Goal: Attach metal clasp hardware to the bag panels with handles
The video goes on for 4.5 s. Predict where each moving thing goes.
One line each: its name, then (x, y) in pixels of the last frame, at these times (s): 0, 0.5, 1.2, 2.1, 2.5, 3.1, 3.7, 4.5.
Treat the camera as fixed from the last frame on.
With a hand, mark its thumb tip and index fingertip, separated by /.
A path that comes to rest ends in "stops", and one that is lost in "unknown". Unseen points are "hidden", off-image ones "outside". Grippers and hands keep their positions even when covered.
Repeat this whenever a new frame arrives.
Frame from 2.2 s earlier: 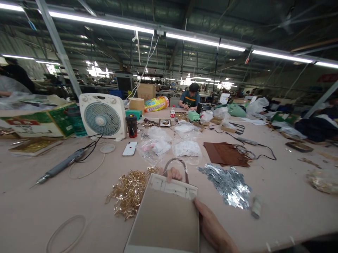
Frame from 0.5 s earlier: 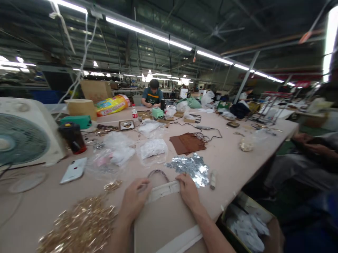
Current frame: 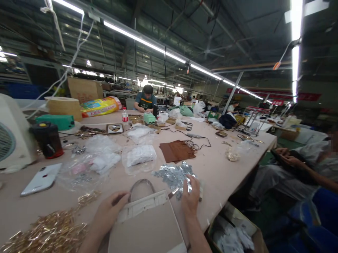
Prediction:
beige bag panel with handle: (147, 232) (146, 231) (147, 250) (149, 245) (140, 252) outside (138, 252) (143, 252)
square silver backing plate: hidden hidden hidden (179, 179) (145, 208) stops
left hand: (130, 195)/(130, 195) (128, 194)/(128, 196) (133, 205)/(133, 197) (135, 210)/(136, 198) (135, 211)/(135, 198) (134, 210)/(135, 198) (134, 207)/(136, 200) (136, 209)/(141, 199)
right hand: (187, 181)/(186, 176) (177, 179)/(175, 175) (176, 181)/(175, 180) (179, 181)/(178, 179) (150, 207)/(146, 206) (145, 207)/(143, 210) (144, 208)/(144, 208) (169, 195)/(168, 189)

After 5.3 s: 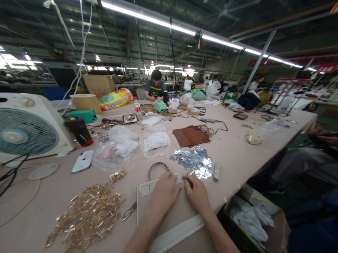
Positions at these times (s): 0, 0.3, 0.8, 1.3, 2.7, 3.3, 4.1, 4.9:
beige bag panel with handle: (170, 214) (171, 213) (165, 203) (165, 202) (168, 209) (167, 210) (170, 214) (170, 215)
narrow silver backing plate: hidden hidden hidden hidden hidden (200, 168) (183, 178) (177, 179)
left hand: (178, 188)/(178, 179) (181, 182)/(177, 178) (180, 180)/(179, 182) (179, 179)/(179, 183) (181, 186)/(178, 176) (180, 185)/(177, 177) (183, 187)/(175, 176) (180, 185)/(177, 179)
right hand: (188, 181)/(183, 179) (187, 182)/(182, 180) (210, 173)/(211, 165) (221, 165)/(218, 159) (207, 167)/(205, 167) (202, 170)/(199, 169) (185, 178)/(184, 175) (178, 179)/(177, 179)

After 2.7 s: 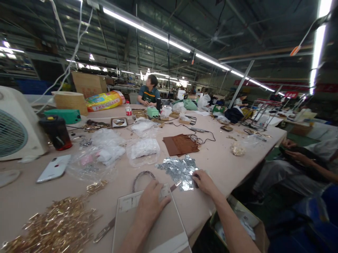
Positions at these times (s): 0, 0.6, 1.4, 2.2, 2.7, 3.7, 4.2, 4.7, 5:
beige bag panel with handle: (151, 226) (150, 227) (153, 232) (152, 233) (151, 233) (150, 224) (151, 235) (145, 242) (148, 238)
narrow silver backing plate: hidden (188, 179) (169, 189) (163, 191) (161, 193) (165, 194) stops
left hand: (167, 198)/(165, 188) (166, 197)/(164, 188) (169, 199)/(162, 187) (167, 198)/(163, 191) (165, 196)/(162, 190) (163, 197)/(163, 189) (155, 193)/(155, 183) (124, 221)/(126, 204) (132, 220)/(130, 205)
right hand: (194, 177)/(192, 177) (189, 181)/(187, 179) (172, 189)/(172, 186) (165, 191)/(164, 190) (163, 190)/(163, 190) (189, 179)/(191, 175) (188, 181)/(190, 178) (189, 181)/(193, 178) (158, 190)/(160, 185)

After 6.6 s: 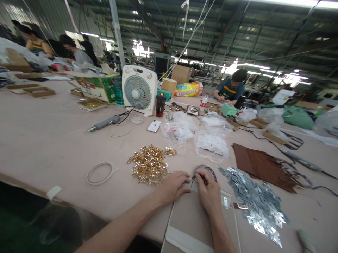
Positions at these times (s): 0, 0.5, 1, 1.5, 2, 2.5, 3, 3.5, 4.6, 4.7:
beige bag panel with handle: (198, 219) (197, 219) (198, 220) (197, 218) (196, 218) (199, 219) (202, 220) (203, 225) (206, 222) (206, 222)
tape-wrapped pressing tool: (307, 242) (307, 242) (307, 242) (307, 242) (307, 242) (307, 242) (307, 242) outside (245, 195) (244, 193)
narrow silver backing plate: (193, 180) (192, 180) (191, 182) (186, 183) stops
left hand: (190, 192)/(191, 184) (191, 190)/(190, 185) (193, 199)/(191, 181) (193, 196)/(191, 183) (192, 194)/(191, 182) (192, 197)/(191, 180) (190, 189)/(192, 177) (195, 193)/(202, 188) (232, 225)/(234, 215) (231, 225)/(234, 215)
right hand: (198, 175)/(195, 174) (196, 175)/(194, 174) (195, 181)/(193, 182) (188, 179)/(187, 181) (188, 180)/(187, 182) (207, 183)/(203, 182) (293, 232)/(300, 225) (325, 246)/(317, 241) (259, 184)/(250, 186) (256, 181)/(247, 183)

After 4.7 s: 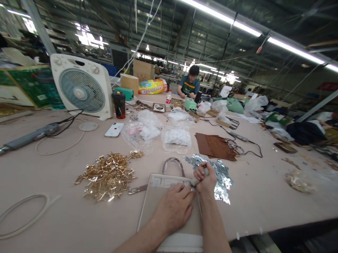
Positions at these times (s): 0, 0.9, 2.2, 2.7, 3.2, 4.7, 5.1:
tape-wrapped pressing tool: (201, 176) (194, 177) (198, 190) (201, 185) (199, 183) (185, 189) (179, 190)
left hand: (194, 207)/(196, 197) (193, 204)/(193, 200) (195, 200)/(191, 183) (195, 201)/(190, 183) (195, 202)/(190, 182) (171, 189)/(175, 184) (171, 189)/(174, 185)
right hand: (208, 162)/(203, 166) (200, 166)/(195, 172) (206, 182)/(201, 184) (210, 170)/(203, 174) (207, 168)/(203, 179) (198, 175)/(193, 185) (192, 178)/(187, 188)

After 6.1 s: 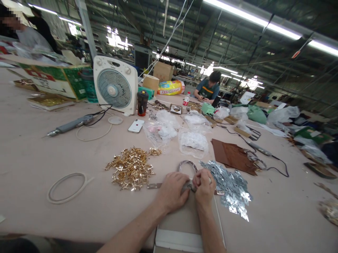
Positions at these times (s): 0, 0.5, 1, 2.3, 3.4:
left hand: (188, 191)/(191, 183) (192, 191)/(194, 182) (192, 190)/(194, 184) (193, 198)/(193, 183) (195, 201)/(191, 183)

